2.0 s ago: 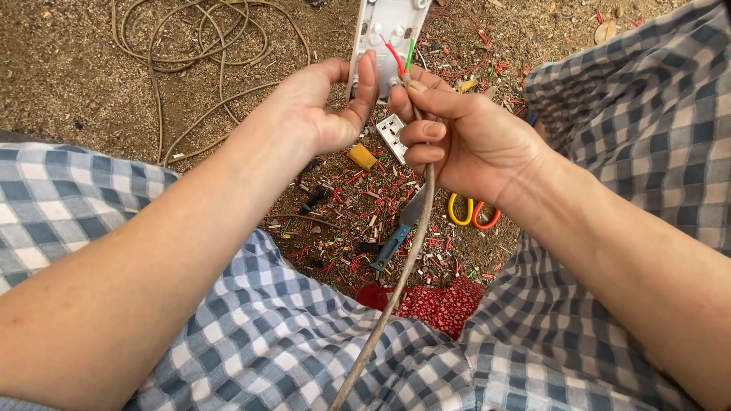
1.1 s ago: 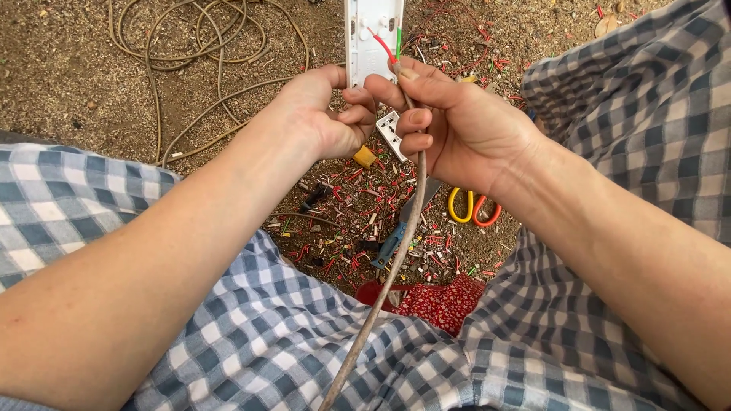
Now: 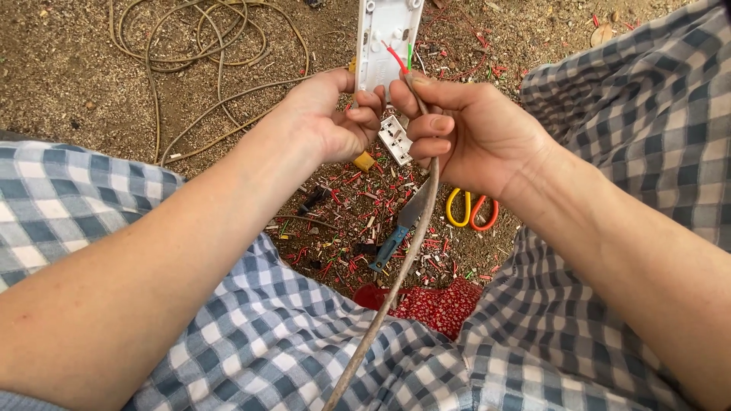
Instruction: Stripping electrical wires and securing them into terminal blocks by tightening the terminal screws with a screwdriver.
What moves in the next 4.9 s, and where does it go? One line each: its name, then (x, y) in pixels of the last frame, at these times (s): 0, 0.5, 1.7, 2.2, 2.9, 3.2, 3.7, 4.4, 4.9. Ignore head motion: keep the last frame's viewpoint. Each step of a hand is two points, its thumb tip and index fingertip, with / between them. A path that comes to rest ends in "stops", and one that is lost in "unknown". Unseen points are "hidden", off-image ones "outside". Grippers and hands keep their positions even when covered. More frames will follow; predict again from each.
white plastic electrical socket base: (387, 41) (347, 177) (354, 185) stops
grey cable with red and green wires: (425, 219) (430, 240) (425, 243) (432, 240) (423, 235) (411, 228) (415, 219) (412, 221) (402, 231)
left hand: (354, 81)/(378, 88) (330, 164)/(329, 146) (419, 98)/(408, 102) (389, 99)/(390, 101) (393, 103)/(390, 130) (410, 91)/(418, 121) (393, 76)/(409, 102) (391, 83)/(400, 114) (385, 109)/(396, 123)
right hand: (421, 84)/(409, 81) (436, 130)/(428, 130) (421, 124)/(416, 113) (406, 111)/(405, 116) (399, 108)/(396, 120) (414, 95)/(405, 101) (405, 72)/(399, 99) (397, 84)/(400, 109) (397, 101)/(395, 122)

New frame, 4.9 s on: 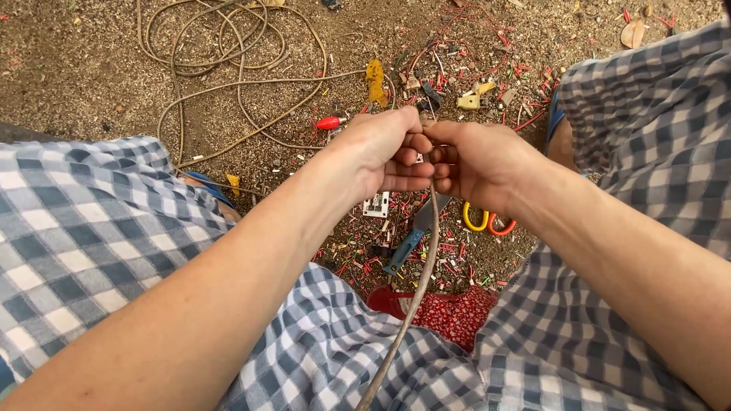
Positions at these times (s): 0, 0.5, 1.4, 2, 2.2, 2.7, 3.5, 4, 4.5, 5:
grey cable with red and green wires: (431, 257) (421, 258) (410, 251) (408, 236) (434, 226) (433, 233) (361, 227) (351, 188) (356, 164) (352, 174)
knife with blue handle: (416, 233) (416, 233) (416, 233) (416, 233) (416, 233) (416, 233) (416, 233) (416, 233) (416, 233) (413, 157)
left hand: (415, 129)/(427, 144) (419, 131)/(430, 143) (437, 130)/(432, 142) (438, 100)/(420, 113) (417, 74)/(396, 96) (410, 76)/(395, 100) (344, 86)/(360, 84) (326, 60)/(342, 61) (327, 49)/(345, 49) (325, 54)/(342, 55)
right hand: (429, 121)/(427, 144) (426, 135)/(428, 151) (440, 125)/(433, 136) (464, 82)/(449, 92) (466, 59)/(453, 77) (449, 81)/(438, 87) (431, 150)/(425, 158) (457, 182)/(458, 186) (442, 170)/(445, 178) (428, 178)/(437, 188)

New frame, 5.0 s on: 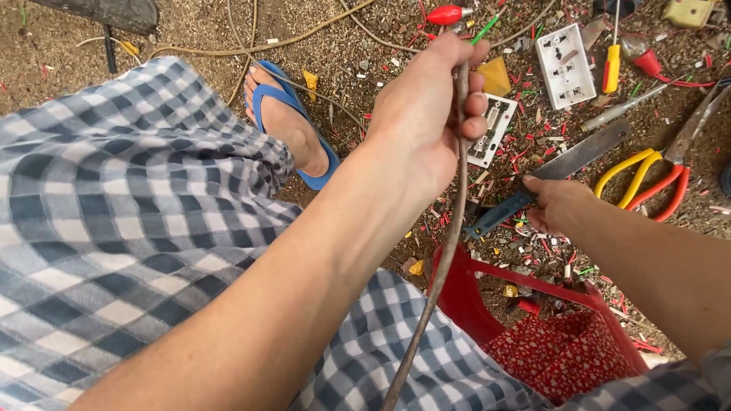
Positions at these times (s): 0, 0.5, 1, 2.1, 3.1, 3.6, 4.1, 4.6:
grey cable with red and green wires: (459, 211) (454, 215) (428, 229) (450, 243) (440, 238) (441, 234) (470, 241) (469, 252)
knife with blue handle: (537, 183) (534, 196) hidden (679, 246) (640, 236) (628, 240) (630, 240) (693, 242)
left hand: (464, 45)/(487, 47) (463, 44)/(488, 46) (468, 58)/(489, 54) (553, 22)/(587, 37) outside/(537, 41) outside/(546, 34) outside/(558, 48) (570, 40)/(595, 70)
right hand: (532, 177)/(541, 191) (521, 199)/(525, 204) (569, 167)/(554, 156) (714, 101)/(614, 104) (715, 172)/(617, 166) (676, 172)/(601, 148) (655, 149)/(603, 157) (714, 88)/(647, 110)

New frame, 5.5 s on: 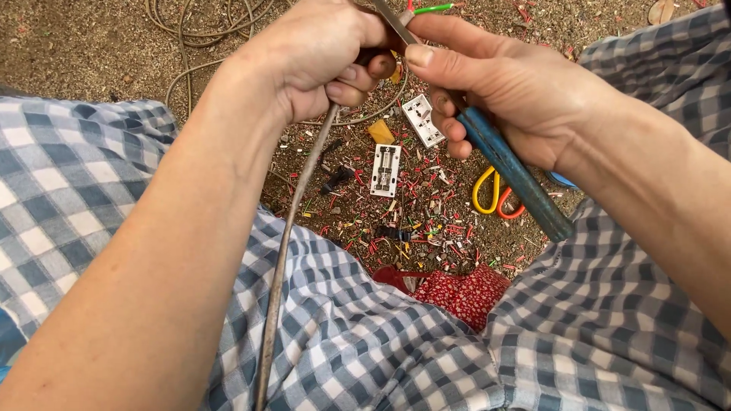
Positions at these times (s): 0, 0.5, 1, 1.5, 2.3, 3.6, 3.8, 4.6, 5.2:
grey cable with red and green wires: (302, 183) (295, 183) (298, 182) (301, 184) (303, 182) (303, 185) (298, 186) (316, 187) (313, 183)
left hand: (384, 34)/(397, 52) (387, 37)/(403, 53) (384, 35)/(399, 47) (383, 41)/(396, 58) (400, 30)/(399, 59) (409, 30)/(387, 73) (410, 22)/(382, 69) (394, 19)/(424, 42) (389, 33)/(398, 51)
right hand: (419, 57)/(404, 29) (418, 64)/(400, 33) (421, 55)/(406, 25) (416, 60)/(402, 25) (416, 58)/(398, 0) (416, 67)/(393, 13) (421, 54)/(405, 14) (417, 70)/(404, 1) (415, 63)/(399, 8)

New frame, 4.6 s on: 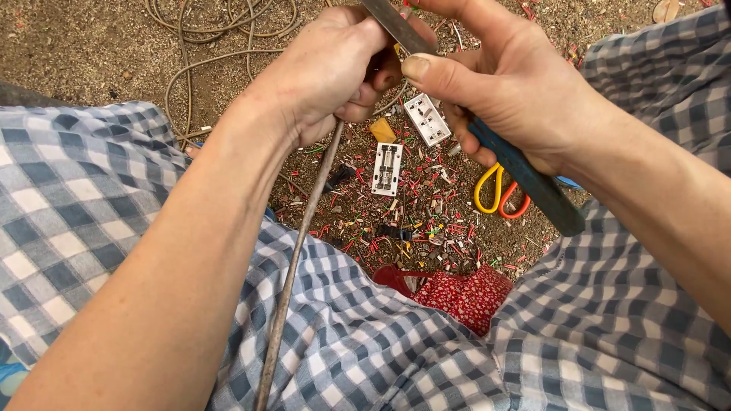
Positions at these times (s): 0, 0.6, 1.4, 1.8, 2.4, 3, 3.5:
grey cable with red and green wires: (316, 192) (313, 189) (316, 189) (314, 188) (313, 194) (292, 195) (347, 185)
knife with blue handle: (476, 123) (474, 122) (472, 116) (486, 106) (512, 97) (703, 51) (497, 158)
left hand: (397, 22)/(428, 45) (392, 36)/(401, 55) (397, 45)/(392, 65) (397, 35)/(391, 53) (394, 34)/(416, 43) (389, 23)/(436, 31) (391, 17)/(411, 31)
right hand: (421, 75)/(408, 4) (418, 69)/(402, 11) (419, 59)/(407, 20) (434, 26)/(425, 34) outside/(432, 32) outside (495, 101)/(489, 107)

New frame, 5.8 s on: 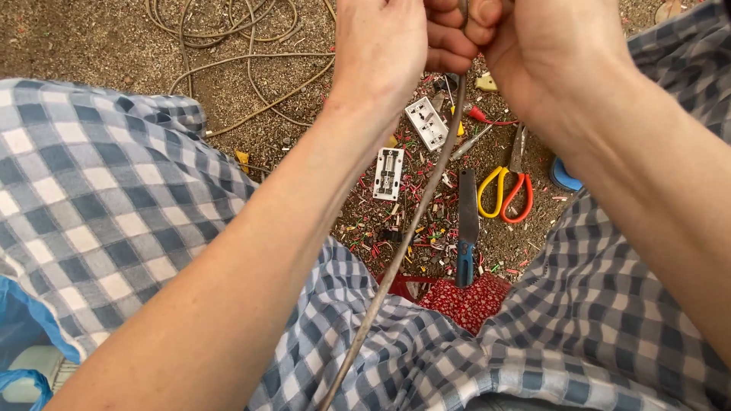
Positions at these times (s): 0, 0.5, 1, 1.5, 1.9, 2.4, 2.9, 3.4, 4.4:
grey cable with red and green wires: (435, 177) (428, 179) (452, 163) (405, 190) (397, 190) (386, 191) (357, 204) (360, 209) (351, 179)
knife with blue handle: (467, 228) (467, 228) (467, 228) (467, 228) (467, 228) (467, 228) (467, 228) (467, 228) (478, 202)
left hand: outside/(460, 16) outside/(441, 47) outside/(463, 6) outside/(414, 34) (435, 38)/(446, 39) (428, 35)/(421, 18) (410, 37)/(422, 36) (408, 54)/(417, 47) (382, 28)/(388, 29)
right hand: outside outside/(451, 14) outside (447, 16)/(440, 21) (446, 25)/(438, 32) (445, 23)/(443, 24) (443, 35)/(440, 16) (432, 45)/(440, 45) (474, 204)/(501, 205)

